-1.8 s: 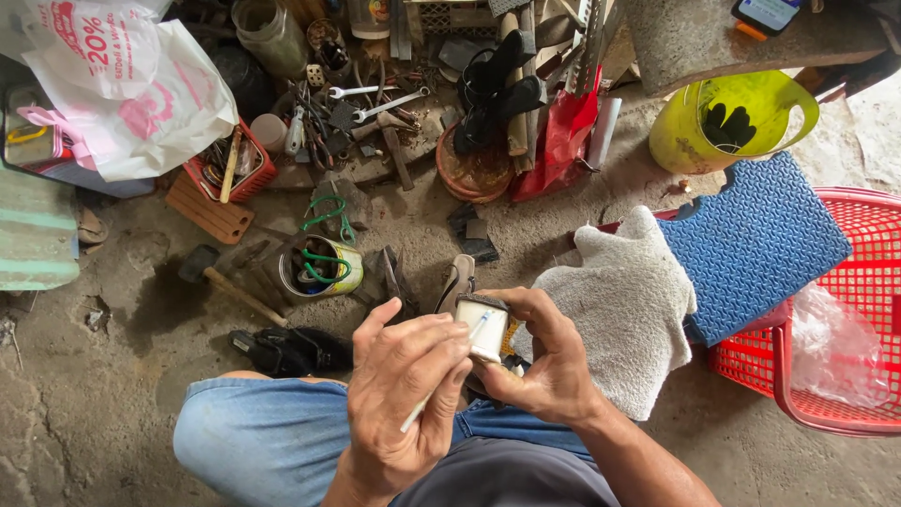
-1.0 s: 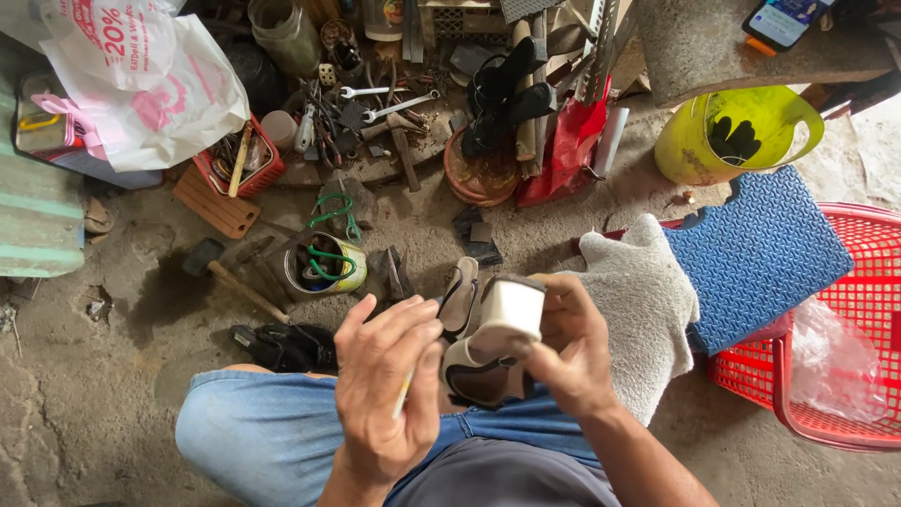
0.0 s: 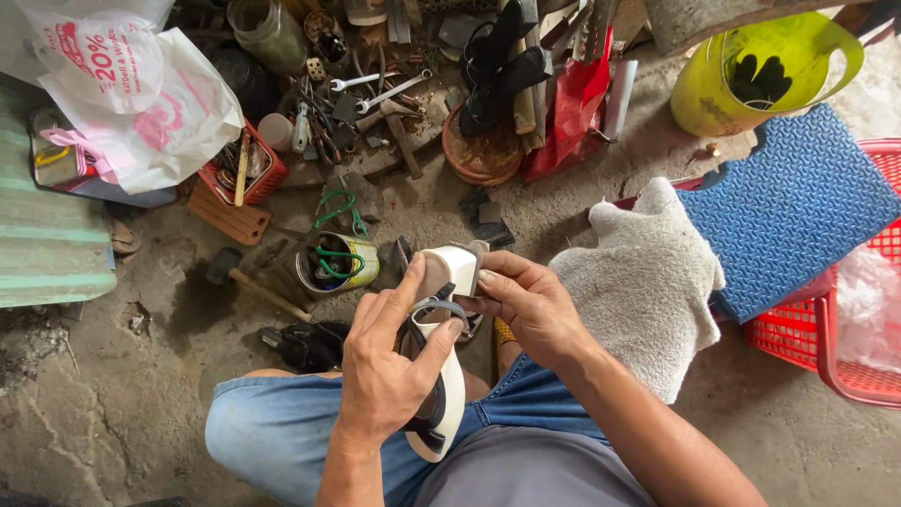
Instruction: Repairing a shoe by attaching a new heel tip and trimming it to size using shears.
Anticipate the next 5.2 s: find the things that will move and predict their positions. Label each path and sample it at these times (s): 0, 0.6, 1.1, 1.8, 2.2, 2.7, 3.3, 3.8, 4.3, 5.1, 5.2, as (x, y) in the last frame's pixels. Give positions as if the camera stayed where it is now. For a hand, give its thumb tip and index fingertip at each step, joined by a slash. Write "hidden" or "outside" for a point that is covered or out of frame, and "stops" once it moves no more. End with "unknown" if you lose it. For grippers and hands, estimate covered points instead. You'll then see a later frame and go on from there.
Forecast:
cream slingback shoe with black bow: (435, 359) (412, 364) (423, 340) (418, 266) (440, 234) (436, 243) stops
dark gray rubber heel tip: (477, 263) (472, 268) (470, 270) (470, 168) (488, 144) (498, 143) (461, 150) (437, 169) (419, 199) (443, 270) (448, 268)
large shears with black wrapped handles: (406, 277) (406, 277) (406, 277) (406, 277) (406, 277) (406, 277) (405, 286) (405, 285) (402, 317) (408, 368) (397, 357)
left hand: (454, 324)/(418, 258) (434, 322)/(414, 255) (433, 332)/(409, 258) (421, 231)/(399, 199) (444, 216)/(426, 192) (491, 213)/(494, 216) (402, 292)/(396, 297) (422, 298)/(398, 297) (411, 325)/(406, 338) (434, 393)/(417, 388) (414, 373)/(408, 382)
right hand: (482, 278)/(470, 262) (485, 258)/(460, 258) (475, 292)/(472, 266) (496, 155)/(475, 158) (515, 130)/(490, 132) (529, 129)/(500, 134) (489, 136)/(465, 138) (449, 143)/(449, 154) (424, 180)/(421, 181) (444, 263)/(446, 263) (448, 261)/(453, 259)

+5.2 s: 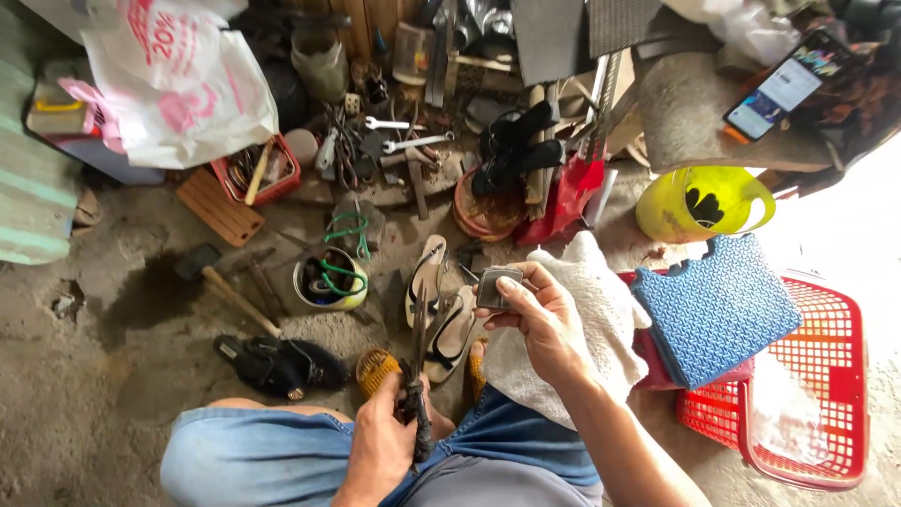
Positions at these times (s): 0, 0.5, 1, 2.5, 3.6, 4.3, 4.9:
dark gray rubber heel tip: (497, 289) (518, 289) (510, 310) (505, 343) (501, 349) (509, 351) (521, 351)
large shears with black wrapped handles: (415, 369) (482, 315) (473, 319) (467, 336) (468, 342) (474, 336) (475, 328)
left hand: (427, 388)/(415, 398) (465, 409)/(448, 350) (473, 432)/(453, 364) (473, 439)/(451, 373) (475, 426)/(459, 386) (487, 439)/(463, 376) (493, 428)/(471, 370)
right hand: (501, 282)/(501, 282) (523, 285)/(526, 284) (514, 313)/(516, 299) (511, 351)/(510, 338) (505, 355)/(506, 348) (516, 356)/(516, 345) (527, 359)/(529, 340)

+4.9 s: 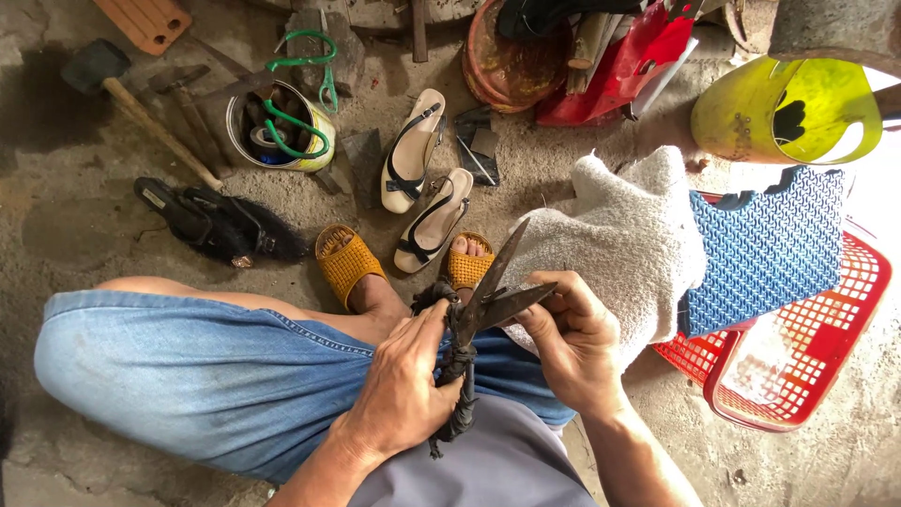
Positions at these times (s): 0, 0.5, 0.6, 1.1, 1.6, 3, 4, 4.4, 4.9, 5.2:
dark gray rubber heel tip: (517, 296) (525, 289) (523, 292) (524, 291) (528, 284) (522, 292) (553, 262) (569, 236) (594, 232) (597, 233)
large shears with black wrapped handles: (465, 323) (471, 325) (468, 322) (472, 322) (483, 313) (471, 319) (452, 292) (507, 282) (534, 272) (528, 281)
left hand: (460, 371)/(446, 301) (465, 371)/(455, 307) (464, 379)/(445, 298) (465, 368)/(454, 309) (475, 380)/(458, 292) (464, 363)/(455, 301) (452, 339)/(468, 295) (496, 338)/(487, 264) (520, 328)/(515, 252) (514, 329)/(512, 261)
right hand: (522, 309)/(530, 283) (521, 303)/(514, 284) (521, 304)/(514, 285) (519, 299)/(513, 291) (531, 289)/(526, 275) (516, 298)/(510, 293) (555, 257)/(553, 263) (564, 246)/(554, 243) (593, 235)/(579, 234) (588, 234)/(577, 237)

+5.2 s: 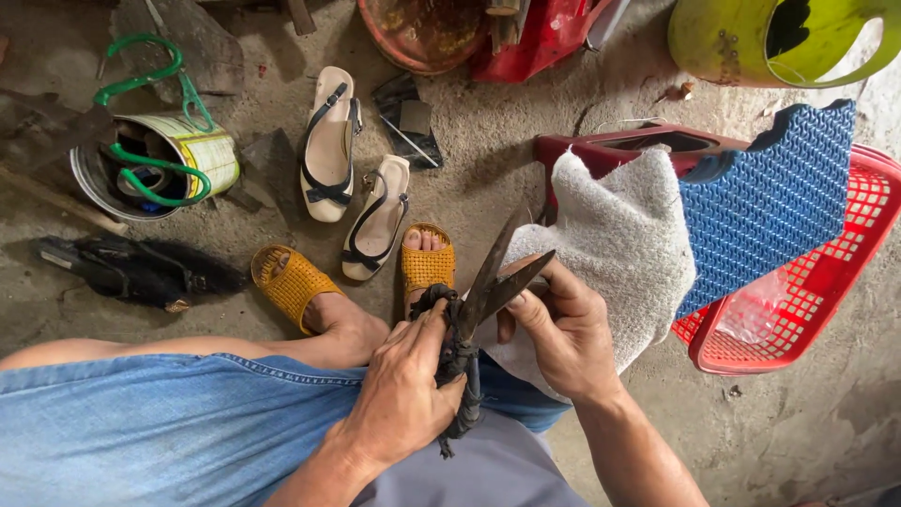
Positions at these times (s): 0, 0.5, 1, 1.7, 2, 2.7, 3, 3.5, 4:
dark gray rubber heel tip: (524, 284) (503, 310) (472, 351) (464, 374) (463, 367) (458, 389) (456, 388) (473, 372) (474, 384)
large shears with black wrapped handles: (466, 318) (455, 330) (439, 348) (423, 377) (428, 378) (426, 376) (423, 373) (381, 382) (398, 394)
left hand: (457, 375)/(444, 301) (453, 385)/(433, 311) (440, 407)/(415, 327) (426, 431)/(416, 361) (428, 439)/(407, 357) (424, 422)/(407, 366) (426, 426)/(404, 353) (380, 427)/(385, 374) (389, 454)/(376, 375)
right hand: (511, 293)/(502, 288) (490, 323)/(481, 311) (461, 360)/(456, 352) (451, 383)/(445, 361) (463, 384)/(461, 351) (447, 400)/(439, 384) (442, 402)/(439, 387) (457, 374)/(456, 368) (464, 405)/(462, 383)

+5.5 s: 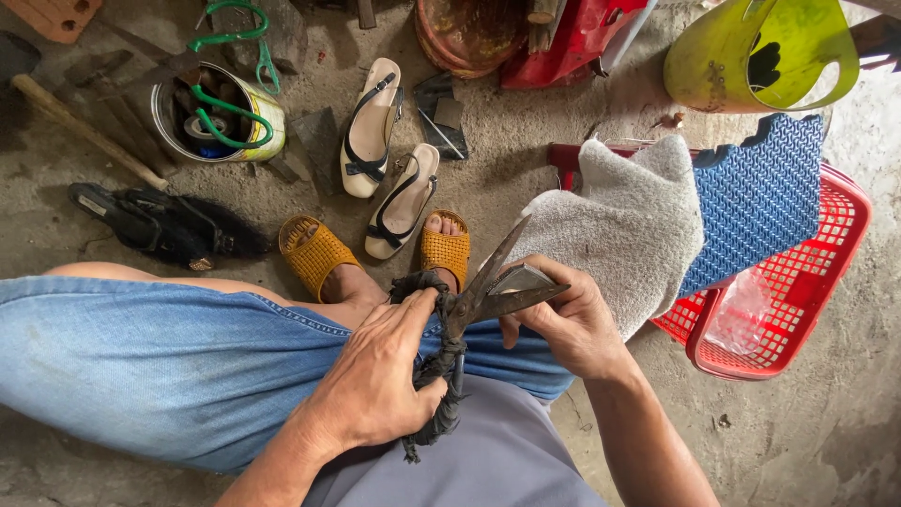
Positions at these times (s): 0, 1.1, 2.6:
right hand: (520, 301)/(497, 297) (506, 288)/(499, 300) (508, 304)/(492, 305)

